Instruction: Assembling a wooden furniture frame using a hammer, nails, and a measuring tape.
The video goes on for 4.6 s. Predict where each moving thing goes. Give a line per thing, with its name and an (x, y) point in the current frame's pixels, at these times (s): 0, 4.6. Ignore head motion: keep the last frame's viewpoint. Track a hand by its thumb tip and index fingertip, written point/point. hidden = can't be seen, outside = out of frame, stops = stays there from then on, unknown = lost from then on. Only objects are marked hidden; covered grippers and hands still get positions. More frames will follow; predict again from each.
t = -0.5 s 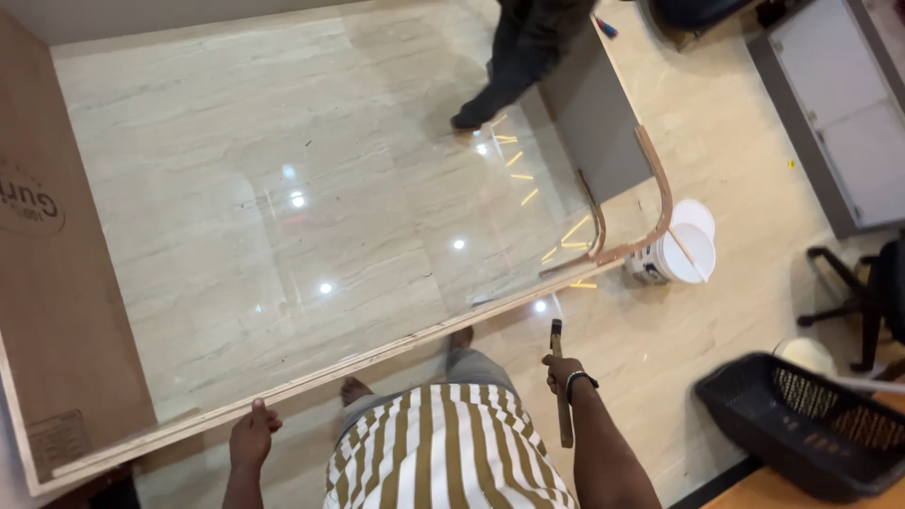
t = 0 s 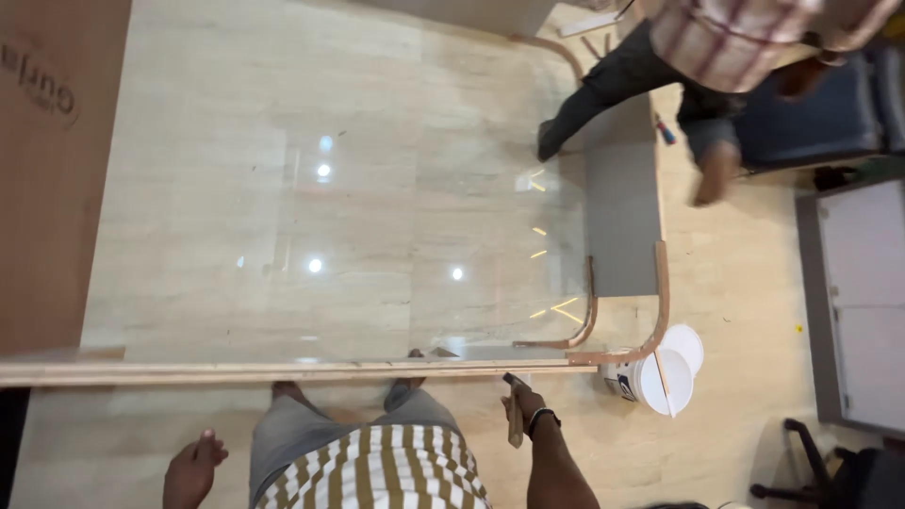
wooden-handled hammer: (515, 407) (345, 380)
left hand: (211, 426)/(222, 443) outside
right hand: (514, 383)/(507, 394) (328, 381)/(343, 390)

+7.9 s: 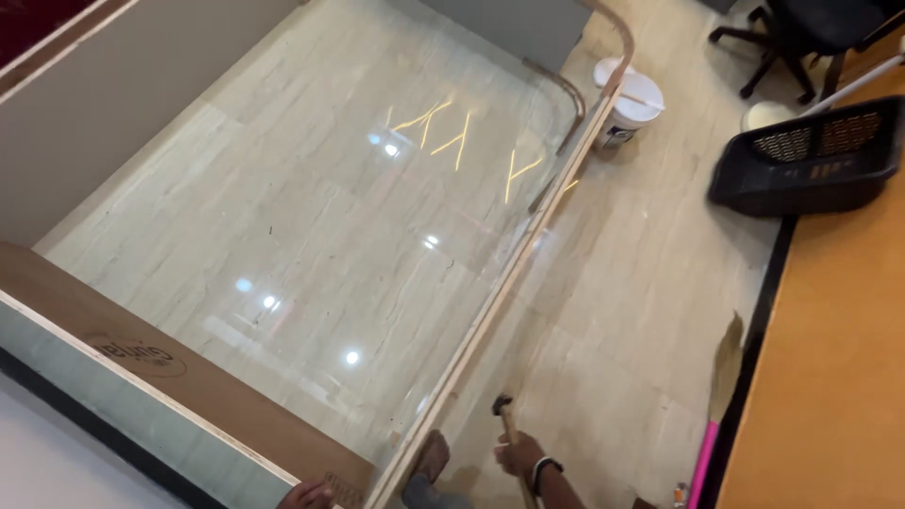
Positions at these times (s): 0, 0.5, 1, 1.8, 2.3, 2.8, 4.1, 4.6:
wooden-handled hammer: (516, 452) (530, 489) (510, 482) (684, 259) (687, 185) (680, 148) (681, 80) (621, 37)
left hand: (343, 482)/(338, 472) (395, 478)/(409, 471) outside/(472, 488) (597, 277)/(614, 277) (549, 165)/(544, 165) (524, 133)/(523, 136) (543, 160)/(533, 168) (535, 167)/(534, 174)
right hand: (496, 447)/(497, 437) (497, 490)/(493, 474) (515, 505)/(500, 482) (662, 267)/(662, 261) (677, 192)/(681, 196) (670, 155)/(673, 160) (675, 89)/(683, 91) (611, 43)/(607, 48)

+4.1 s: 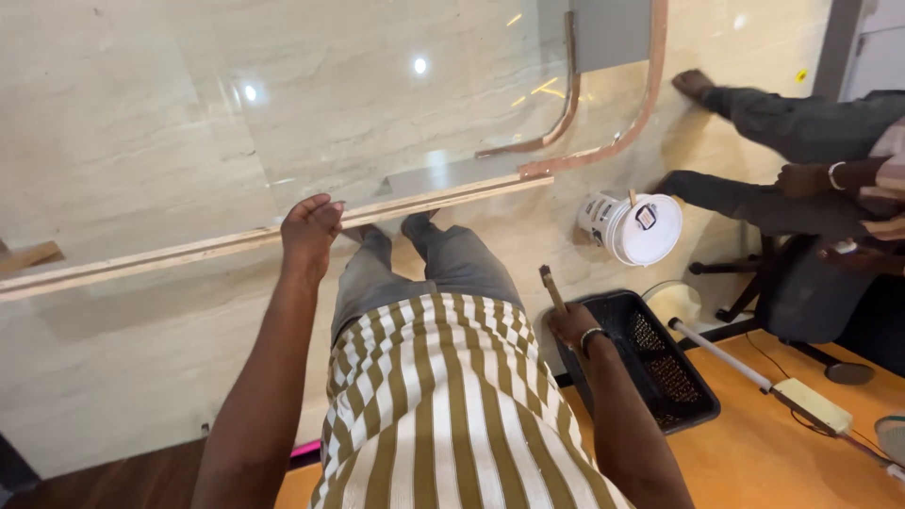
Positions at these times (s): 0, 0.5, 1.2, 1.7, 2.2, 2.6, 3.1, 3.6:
wooden-handled hammer: (564, 314) (602, 223) (589, 145) (599, 135) (561, 146) (451, 182) (450, 186) (453, 190)
left hand: (337, 205)/(327, 196) (336, 196)/(337, 196) (551, 187)/(546, 177) (548, 185)/(535, 178) (546, 128)/(535, 149) (453, 154)/(452, 167) stops
right hand: (552, 312)/(552, 320) (588, 214)/(587, 210) (591, 151)/(588, 148) (604, 146)/(601, 145) (562, 161)/(555, 146) (490, 149)/(488, 148) (608, 91)/(612, 71) (639, 62)/(645, 24)

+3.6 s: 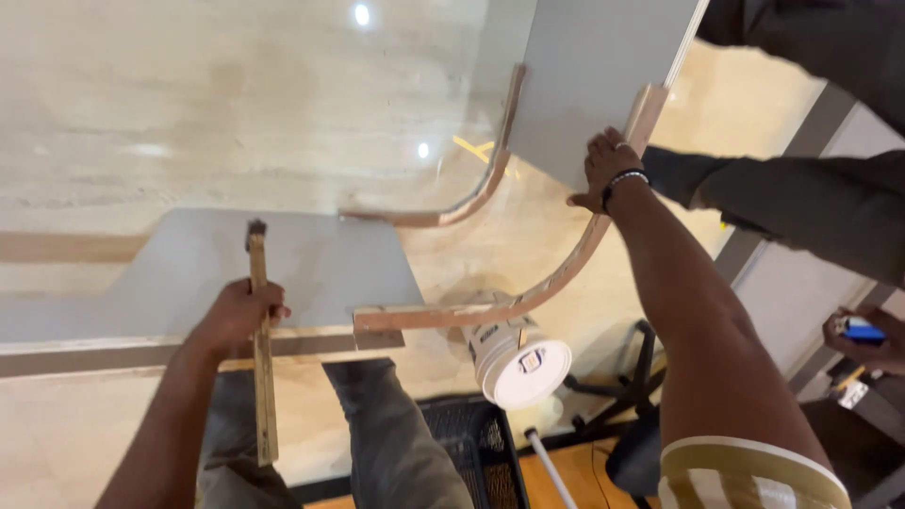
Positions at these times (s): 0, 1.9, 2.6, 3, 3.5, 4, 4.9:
wooden-handled hammer: (262, 336) (295, 463) outside outside outside outside outside
left hand: (277, 289)/(279, 303) (302, 411)/(307, 404) outside/(148, 504) outside outside outside outside
right hand: (568, 204)/(587, 153) (317, 383)/(291, 373) outside outside (155, 447)/(161, 453) outside (47, 471)/(31, 452)

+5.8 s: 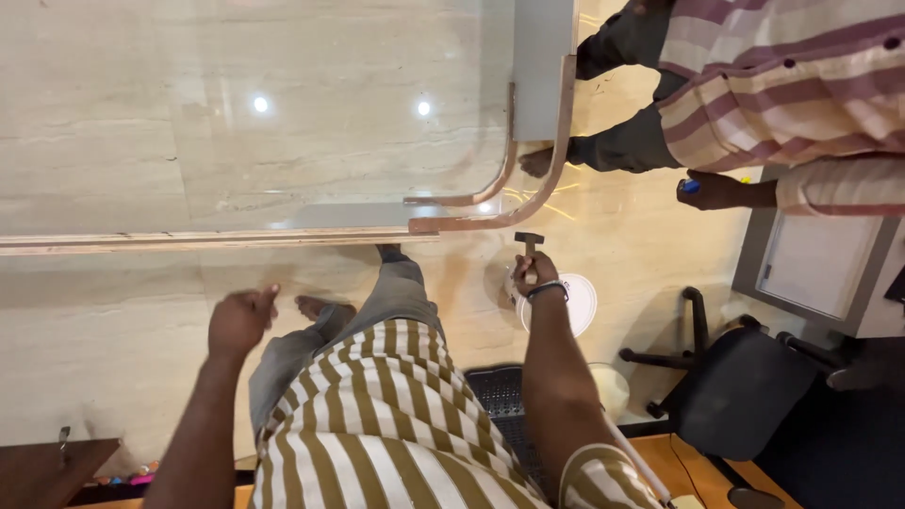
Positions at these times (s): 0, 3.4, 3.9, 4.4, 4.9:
wooden-handled hammer: (529, 266) outside outside outside outside
left hand: (274, 287)/(272, 318) outside unknown
right hand: (528, 254)/(525, 257) outside unknown

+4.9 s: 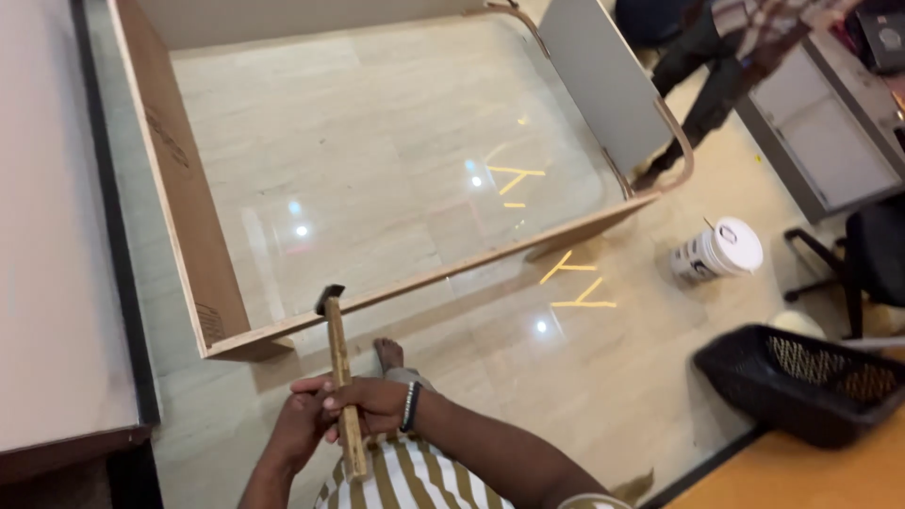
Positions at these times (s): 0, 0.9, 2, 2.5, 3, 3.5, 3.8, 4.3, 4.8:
wooden-handled hammer: (342, 382) (360, 423) (547, 265) (565, 210) (577, 277) (631, 226) (687, 200) (732, 173) (732, 143)
blue and white measuring tape: hidden (829, 104) (829, 104) (829, 104) (613, 136) (620, 149) (711, 189) (729, 173) (710, 128)
left hand: (327, 384)/(345, 395) (309, 404)/(328, 417) (573, 245)/(562, 253) (580, 210)/(567, 213) (591, 273)/(575, 281) (643, 223)/(629, 227) (693, 182)/(685, 190) (740, 169)/(721, 161) (713, 117)/(698, 125)
right hand: (328, 397)/(297, 388) (354, 457)/(324, 441) (682, 243)/(663, 246) (660, 147)/(642, 157) (647, 123)/(620, 145) (628, 145)/(623, 146) (707, 178)/(692, 179) (714, 162)/(705, 171) (724, 112)/(710, 115)

